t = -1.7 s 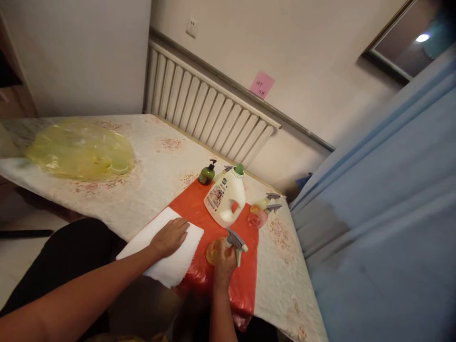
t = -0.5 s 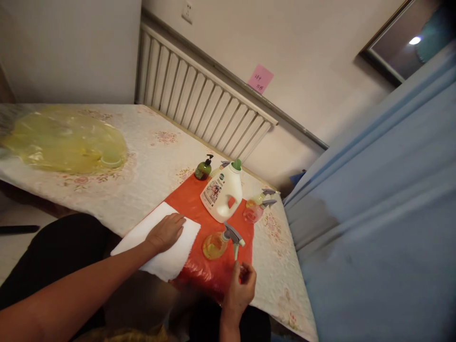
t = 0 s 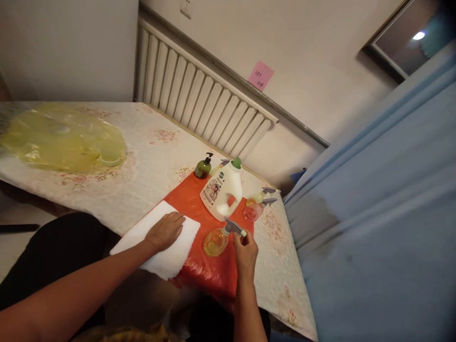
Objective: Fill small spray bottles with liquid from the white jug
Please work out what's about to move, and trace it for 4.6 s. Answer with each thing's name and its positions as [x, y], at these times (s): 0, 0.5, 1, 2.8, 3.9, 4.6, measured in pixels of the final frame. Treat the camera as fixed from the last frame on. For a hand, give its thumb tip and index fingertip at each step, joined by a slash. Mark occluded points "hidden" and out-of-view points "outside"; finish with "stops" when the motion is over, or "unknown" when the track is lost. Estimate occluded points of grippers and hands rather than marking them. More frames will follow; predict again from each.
yellow spray bottle with grey trigger: [217, 241] [225, 237] [245, 236] hidden [247, 195] [247, 195]
right hand: [236, 232]/[236, 233] [244, 220]/[244, 225] [261, 224]/[259, 229] unknown

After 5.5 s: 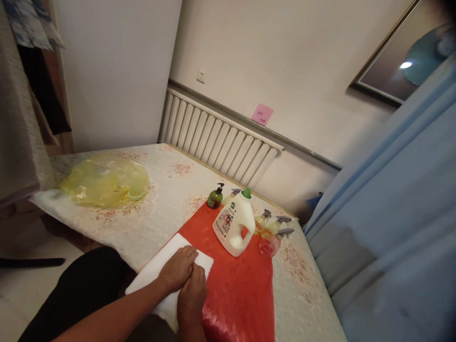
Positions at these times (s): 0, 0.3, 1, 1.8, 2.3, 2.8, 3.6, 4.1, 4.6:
right hand: [194, 275]/[190, 264] [195, 274]/[190, 265] [194, 275]/[189, 267] [194, 275]/[189, 267] [194, 275]/[189, 267] [194, 275]/[189, 266] [195, 275]/[190, 266] [202, 258]/[200, 252] [198, 261]/[195, 253]

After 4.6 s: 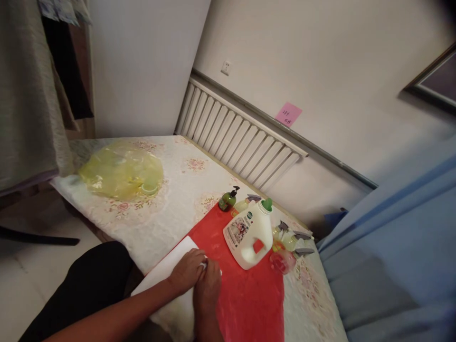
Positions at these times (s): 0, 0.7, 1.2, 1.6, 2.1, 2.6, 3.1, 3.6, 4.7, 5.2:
clear yellow ribbed spray bottle: [242, 206] [242, 206] [244, 201] [246, 197] [228, 196] [211, 234] [211, 232] [211, 238] [215, 242] [215, 242]
grey and peach spray head with tube: [253, 198] [253, 198] [255, 196] [257, 180] [240, 175] [229, 218] [227, 225] [230, 231] [234, 234] [234, 233]
left hand: [199, 264]/[206, 263] [246, 200]/[247, 195] [253, 196]/[252, 195] [254, 181]/[253, 182] [234, 176]/[234, 178] [225, 214]/[224, 217] [220, 234]/[222, 212] [209, 248]/[214, 223] [209, 251]/[215, 226] [209, 253]/[214, 224]

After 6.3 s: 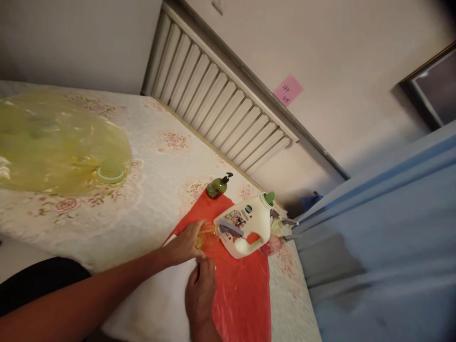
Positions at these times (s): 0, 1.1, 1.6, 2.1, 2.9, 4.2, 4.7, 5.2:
grey and peach spray head with tube: [229, 228] [230, 229] [230, 227] [230, 227] [228, 222] [267, 223] [284, 244] [281, 248]
right hand: [202, 270]/[195, 261] [216, 259]/[215, 254] [218, 227]/[220, 228] [217, 227]/[219, 224] [219, 228]/[227, 220] [254, 227]/[262, 223] [263, 242]/[278, 235] [264, 247]/[275, 241]

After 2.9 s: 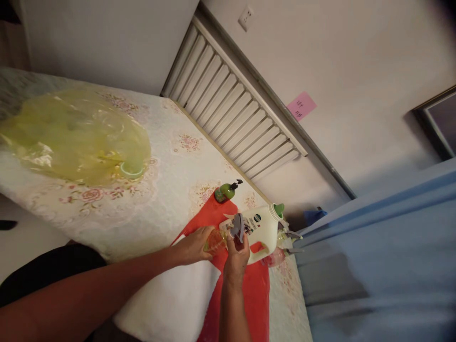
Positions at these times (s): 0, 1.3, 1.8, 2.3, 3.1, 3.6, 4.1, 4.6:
grey and peach spray head with tube: [238, 228] [279, 233] [296, 257] [292, 260] [278, 280] [241, 284] [236, 288] [235, 288]
right hand: [230, 232]/[236, 226] [267, 236]/[273, 233] [277, 252]/[289, 247] [277, 257]/[285, 252] [274, 284]/[274, 283] [241, 294]/[242, 294] [245, 295]/[247, 297] [236, 296]/[238, 293]

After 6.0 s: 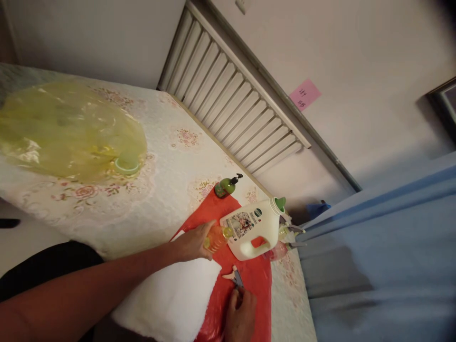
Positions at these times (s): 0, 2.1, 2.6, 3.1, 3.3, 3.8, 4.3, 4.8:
white jug with green spout: [252, 229] hidden hidden [251, 223] [253, 216] [263, 241] [281, 287] [280, 293]

